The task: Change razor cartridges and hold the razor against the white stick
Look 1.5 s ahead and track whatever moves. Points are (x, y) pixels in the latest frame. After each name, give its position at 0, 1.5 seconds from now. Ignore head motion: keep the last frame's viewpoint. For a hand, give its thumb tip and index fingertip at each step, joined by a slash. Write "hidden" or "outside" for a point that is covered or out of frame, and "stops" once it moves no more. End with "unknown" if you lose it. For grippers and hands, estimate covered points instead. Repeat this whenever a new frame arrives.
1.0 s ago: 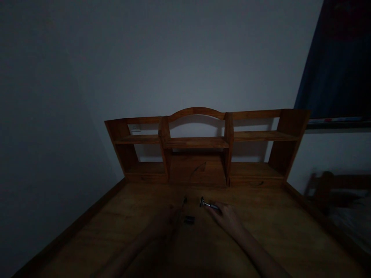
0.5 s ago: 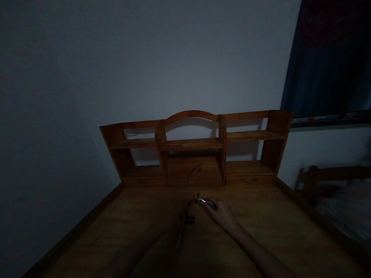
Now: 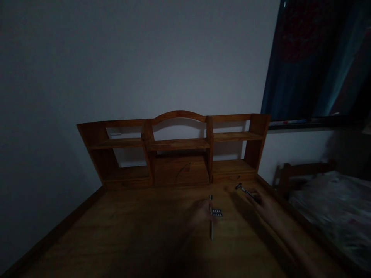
metal razor: (248, 193) (273, 212)
white toothbrush-like stick: (211, 217) (249, 221)
clear razor cartridge pack: (217, 214) (260, 216)
left hand: (218, 223)/(215, 209) (254, 223)/(250, 216)
right hand: (248, 195)/(247, 195) (273, 213)/(272, 211)

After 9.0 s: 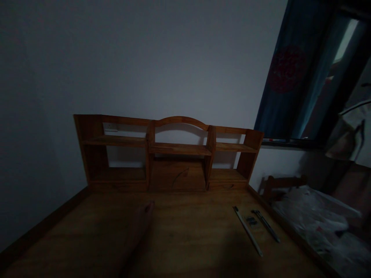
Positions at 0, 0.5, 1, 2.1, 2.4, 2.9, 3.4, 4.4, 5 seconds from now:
metal razor: (267, 225) (267, 225) (261, 220) (212, 206) (199, 202) (200, 202) (198, 208) (205, 201) (199, 200)
white toothbrush-like stick: (248, 231) (248, 231) (248, 231) (176, 242) (178, 245) (172, 244) (154, 238) hidden (160, 228)
clear razor cartridge pack: (252, 222) (252, 222) (252, 222) (181, 226) (185, 227) (179, 220) (176, 224) hidden (181, 234)
left hand: (153, 203)/(153, 211) (152, 200)/(152, 206) (164, 197)/(162, 201) (172, 211)/(172, 207) (179, 223)/(179, 208) (172, 216)/(176, 207) (174, 214)/(176, 206) (190, 225)/(189, 207) (171, 203)/(172, 207)

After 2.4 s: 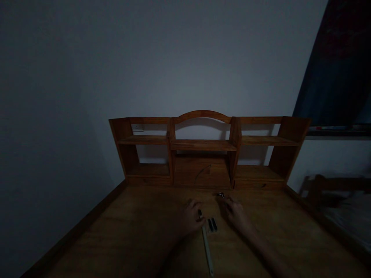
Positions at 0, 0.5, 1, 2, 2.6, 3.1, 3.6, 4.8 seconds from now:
metal razor: (225, 202) (227, 202) (225, 208) (232, 202) (226, 199) (226, 199) (219, 214) (218, 212)
white toothbrush-like stick: (206, 242) (199, 240) (182, 232) hidden (187, 223) (186, 225) hidden hidden
clear razor cartridge pack: (212, 225) (205, 217) (202, 221) hidden (208, 232) stops
left hand: (205, 220)/(204, 205) (198, 212)/(201, 203) (200, 210)/(201, 202) (217, 224)/(214, 205) (196, 199)/(197, 203) (196, 201)/(199, 204) (197, 204)/(201, 204) (207, 203)/(211, 205)
right hand: (226, 205)/(218, 199) (227, 207)/(219, 198) (224, 209)/(217, 202) (230, 205)/(225, 199) (227, 201)/(223, 196) (227, 201)/(222, 197) (220, 214)/(217, 212) (221, 215)/(215, 211)

